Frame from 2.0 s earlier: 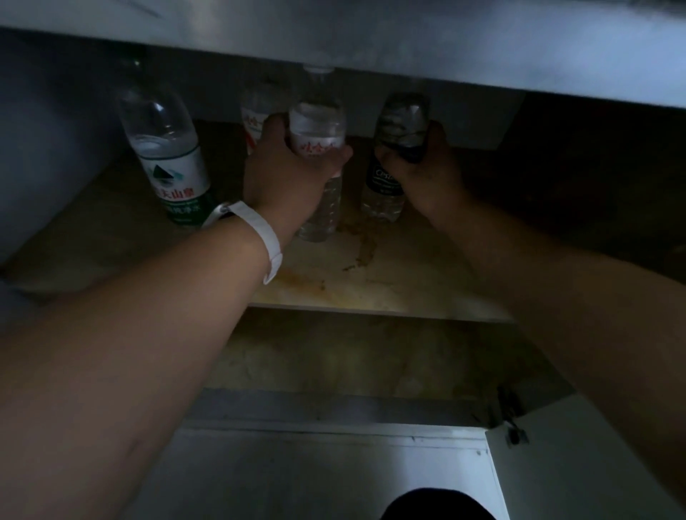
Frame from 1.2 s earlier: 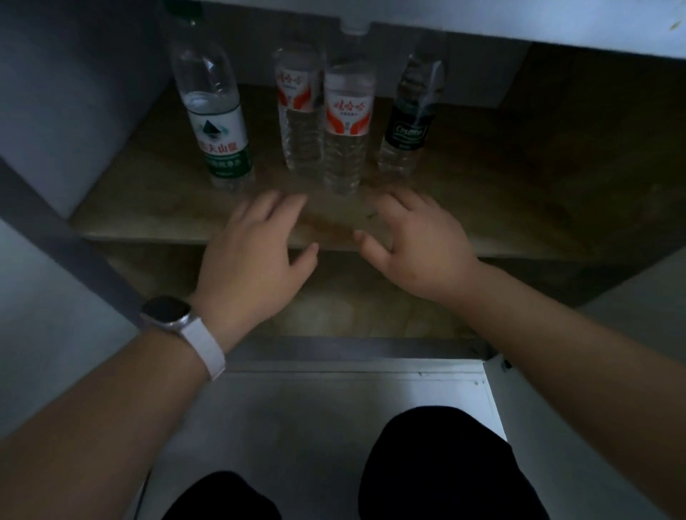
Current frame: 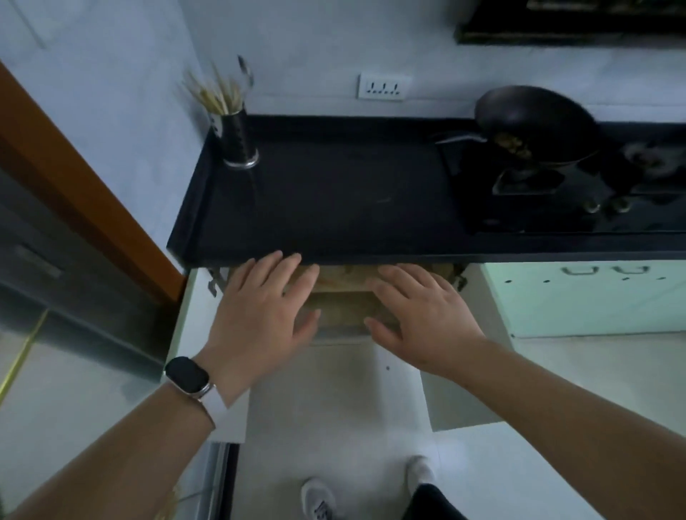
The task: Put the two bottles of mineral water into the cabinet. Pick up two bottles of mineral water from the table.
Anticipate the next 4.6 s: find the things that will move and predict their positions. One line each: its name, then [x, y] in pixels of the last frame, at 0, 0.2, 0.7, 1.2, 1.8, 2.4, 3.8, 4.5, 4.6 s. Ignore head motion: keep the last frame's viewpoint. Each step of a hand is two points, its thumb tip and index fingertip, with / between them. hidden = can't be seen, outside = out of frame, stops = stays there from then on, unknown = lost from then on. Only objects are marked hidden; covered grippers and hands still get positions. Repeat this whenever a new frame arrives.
left hand: [311, 309]/[305, 271] [370, 314]/[358, 273] outside/[679, 306] outside outside outside outside outside outside
right hand: [371, 321]/[375, 288] [436, 320]/[439, 278] outside outside outside outside outside outside outside

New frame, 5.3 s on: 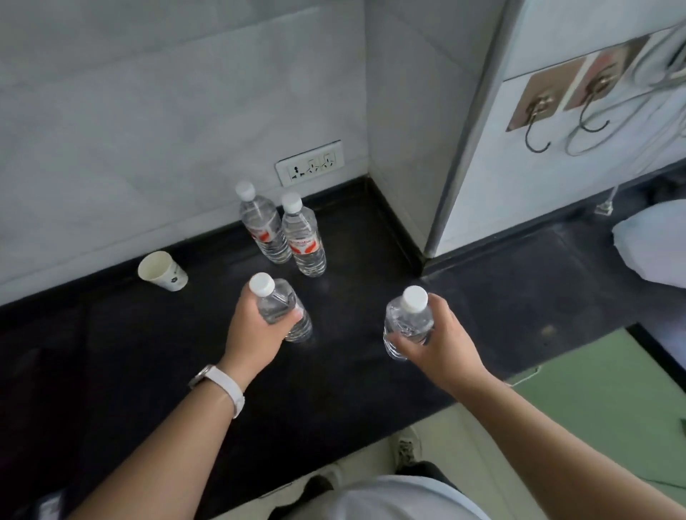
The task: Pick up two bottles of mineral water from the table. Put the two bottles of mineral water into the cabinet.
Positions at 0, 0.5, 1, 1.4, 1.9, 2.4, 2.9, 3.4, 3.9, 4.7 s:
clear water bottle with red and white label: [282, 308] [281, 315] [226, 422] outside outside hidden hidden hidden hidden hidden
clear water bottle with red and white label: [407, 324] [401, 310] [329, 367] outside outside outside outside hidden hidden hidden
left hand: [299, 314]/[280, 288] [306, 314]/[272, 292] [246, 431]/[194, 413] outside unknown
right hand: [390, 338]/[416, 299] [393, 326]/[403, 289] [318, 398]/[320, 350] outside outside unknown

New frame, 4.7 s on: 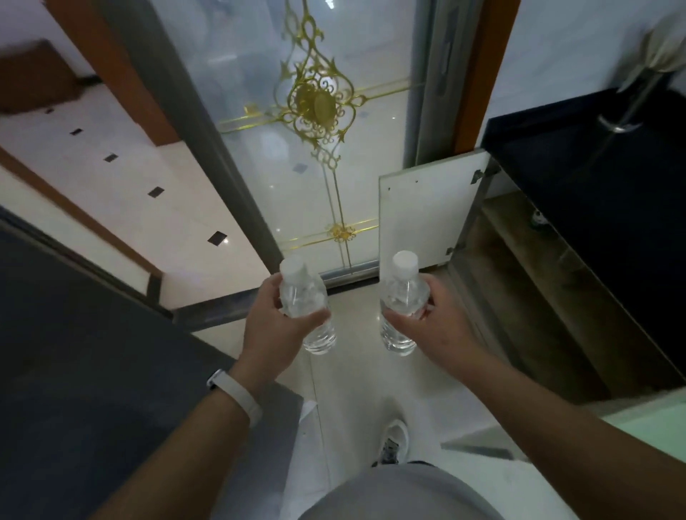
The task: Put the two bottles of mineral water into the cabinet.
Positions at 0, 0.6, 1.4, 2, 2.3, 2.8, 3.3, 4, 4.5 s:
clear water bottle with red and white label: [307, 306] [407, 192] [450, 143] [474, 203] [479, 234] [485, 237] [506, 208] [514, 200] [512, 202]
clear water bottle with red and white label: [403, 303] [487, 213] [504, 173] [511, 227] [513, 255] [519, 258] [536, 235] [549, 230] [547, 233]
left hand: [328, 314]/[296, 275] [419, 208]/[405, 176] [456, 160]/[462, 142] [476, 218]/[482, 199] [482, 246]/[487, 228] [490, 244]/[495, 226] [516, 212]/[520, 195] [527, 201]/[529, 187] [505, 225]/[513, 207]
right hand: [382, 315]/[400, 283] [467, 220]/[494, 198] [491, 171]/[521, 173] [497, 224]/[522, 226] [501, 251]/[524, 253] [513, 254]/[531, 254] [533, 228]/[557, 226] [546, 220]/[575, 223] [538, 238]/[556, 238]

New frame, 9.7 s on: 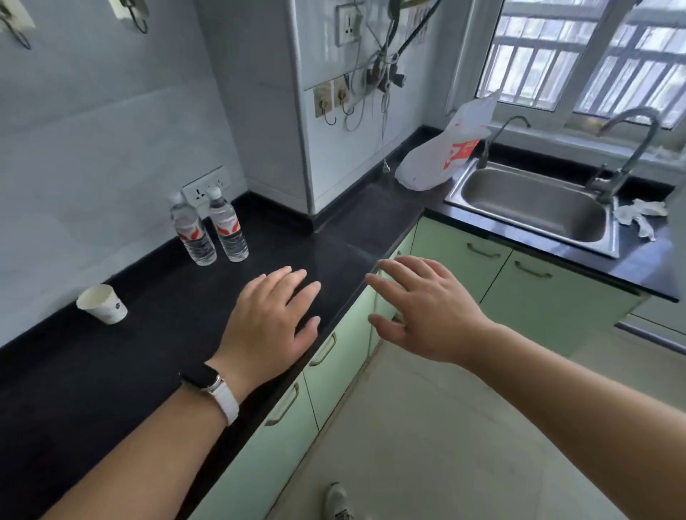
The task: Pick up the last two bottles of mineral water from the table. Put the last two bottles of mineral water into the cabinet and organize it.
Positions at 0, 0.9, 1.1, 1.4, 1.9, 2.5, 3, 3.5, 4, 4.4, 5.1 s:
clear water bottle with red and white label: [193, 231] [193, 231] [193, 231] [193, 231] [189, 229] [192, 236] [203, 250] [219, 253] [224, 326] outside hidden
clear water bottle with red and white label: [227, 225] [227, 225] [227, 225] [227, 225] [225, 224] [231, 230] [242, 231] [247, 222] [238, 277] [219, 416] hidden
left hand: [309, 315]/[308, 286] [215, 237]/[202, 231] [212, 234]/[195, 230] [197, 233]/[175, 236] [203, 225]/[180, 226] [205, 235]/[191, 227] [215, 244]/[196, 241] [234, 248]/[206, 242] [237, 309]/[201, 322] [246, 507]/outside unknown
right hand: [372, 317]/[372, 280] [265, 218]/[261, 207] [260, 212]/[251, 199] [247, 218]/[241, 203] [222, 226]/[222, 208] [225, 233]/[228, 217] [236, 238]/[236, 218] [249, 225]/[237, 207] [250, 280]/[220, 264] [243, 431]/[195, 415] unknown

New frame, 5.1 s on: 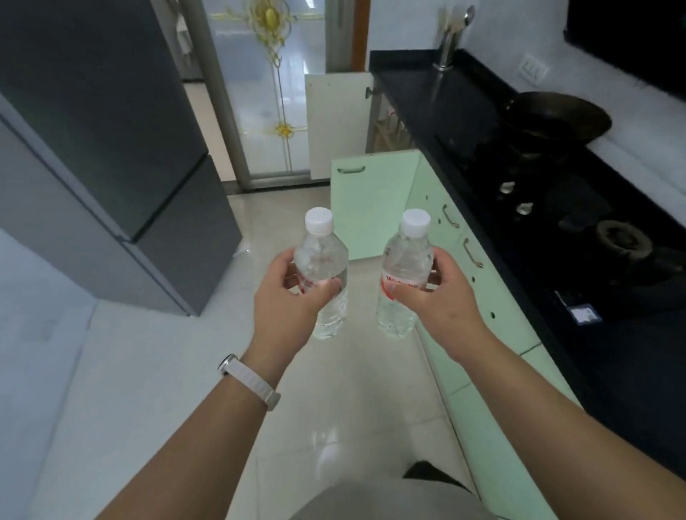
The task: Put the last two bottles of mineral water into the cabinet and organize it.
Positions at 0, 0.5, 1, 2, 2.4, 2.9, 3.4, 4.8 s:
clear water bottle with red and white label: [323, 274] [249, 189] [248, 105] [212, 42] [239, 36] [289, 14] [330, 14] [359, 59]
clear water bottle with red and white label: [405, 274] [323, 188] [306, 104] [259, 46] [279, 45] [317, 26] [349, 27] [362, 81]
left hand: [337, 282]/[312, 251] [261, 197]/[240, 177] [257, 111]/[238, 96] [222, 46]/[212, 36] [247, 44]/[240, 31] [294, 22]/[291, 11] [334, 19]/[335, 13] [356, 68]/[366, 61]
right hand: [386, 282]/[405, 253] [308, 195]/[322, 176] [294, 106]/[306, 93] [246, 45]/[262, 37] [271, 47]/[279, 35] [309, 28]/[318, 19] [342, 28]/[355, 21] [358, 76]/[371, 81]

